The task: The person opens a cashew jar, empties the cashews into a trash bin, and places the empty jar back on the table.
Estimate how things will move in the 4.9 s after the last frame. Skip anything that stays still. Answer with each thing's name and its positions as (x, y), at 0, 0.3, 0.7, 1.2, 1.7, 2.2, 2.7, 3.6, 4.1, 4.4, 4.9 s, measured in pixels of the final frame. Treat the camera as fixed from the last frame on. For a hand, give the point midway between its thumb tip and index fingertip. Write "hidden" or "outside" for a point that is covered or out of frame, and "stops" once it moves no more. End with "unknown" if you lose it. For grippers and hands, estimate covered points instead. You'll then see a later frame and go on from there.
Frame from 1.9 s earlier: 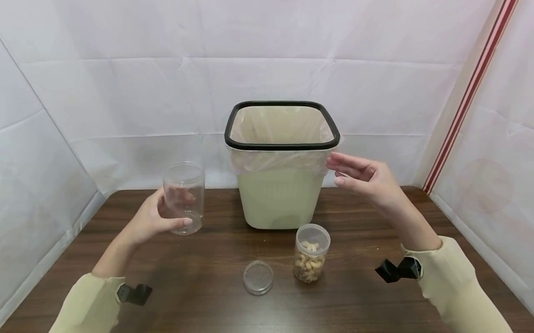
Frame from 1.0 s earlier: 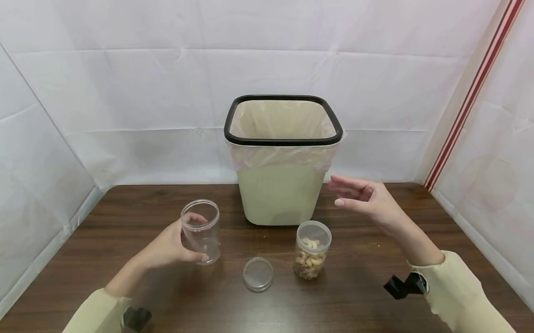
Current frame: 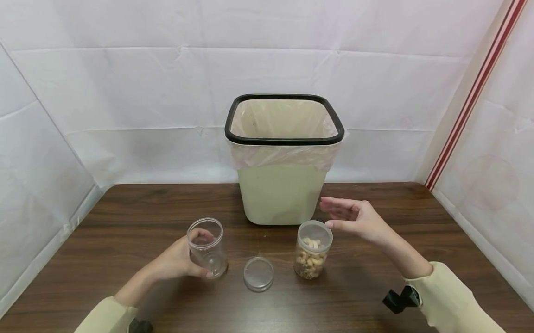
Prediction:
frosted round plastic lid: (315, 235) (315, 235) (315, 235) (315, 235) (315, 235) (315, 235) (315, 235) (315, 235) (316, 233) (320, 229) (324, 222)
left hand: (211, 251) (212, 254) (212, 255) (202, 253) (181, 245) (187, 235) (214, 232) (267, 242) (282, 246) (287, 247) (292, 246)
right hand: (317, 210) (317, 214) (317, 217) (316, 219) (313, 222) (311, 227) (309, 230) (304, 234) (304, 233) (309, 229) (313, 223)

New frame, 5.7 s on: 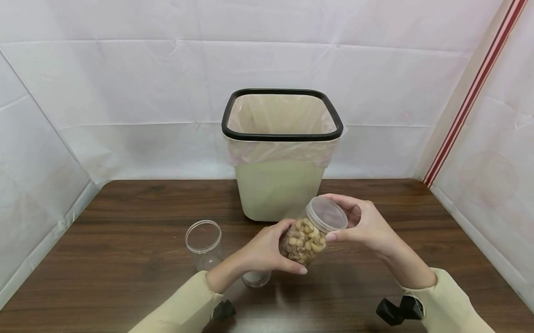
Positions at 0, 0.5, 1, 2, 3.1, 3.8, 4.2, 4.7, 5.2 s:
clear jar of cashews: (310, 234) (311, 232) (308, 231) (306, 231) (308, 238) (305, 234) (306, 239) (309, 246) (305, 238)
frosted round plastic lid: (328, 215) (331, 218) (329, 216) (329, 217) (332, 225) (330, 221) (331, 225) (334, 231) (330, 224)
left hand: (297, 242) (297, 240) (292, 237) (288, 237) (291, 246) (288, 240) (290, 247) (291, 253) (289, 245)
right hand: (315, 214) (319, 216) (318, 214) (316, 213) (318, 221) (317, 216) (319, 219) (319, 224) (320, 219)

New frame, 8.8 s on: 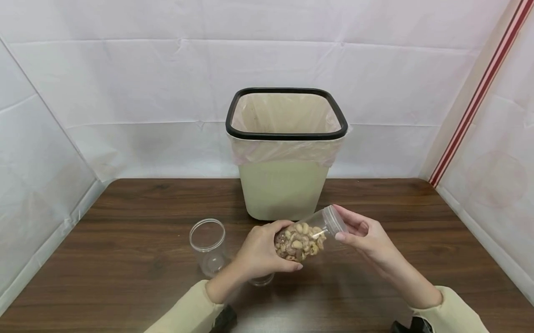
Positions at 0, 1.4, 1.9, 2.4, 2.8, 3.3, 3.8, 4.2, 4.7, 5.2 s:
frosted round plastic lid: (336, 222) (355, 224) (357, 234) (359, 245) (359, 255) (357, 263) (355, 266) (356, 267) (355, 270) (355, 271)
right hand: (326, 217) (339, 218) (342, 227) (343, 239) (343, 248) (341, 257) (340, 260) (339, 261) (339, 262) (342, 245)

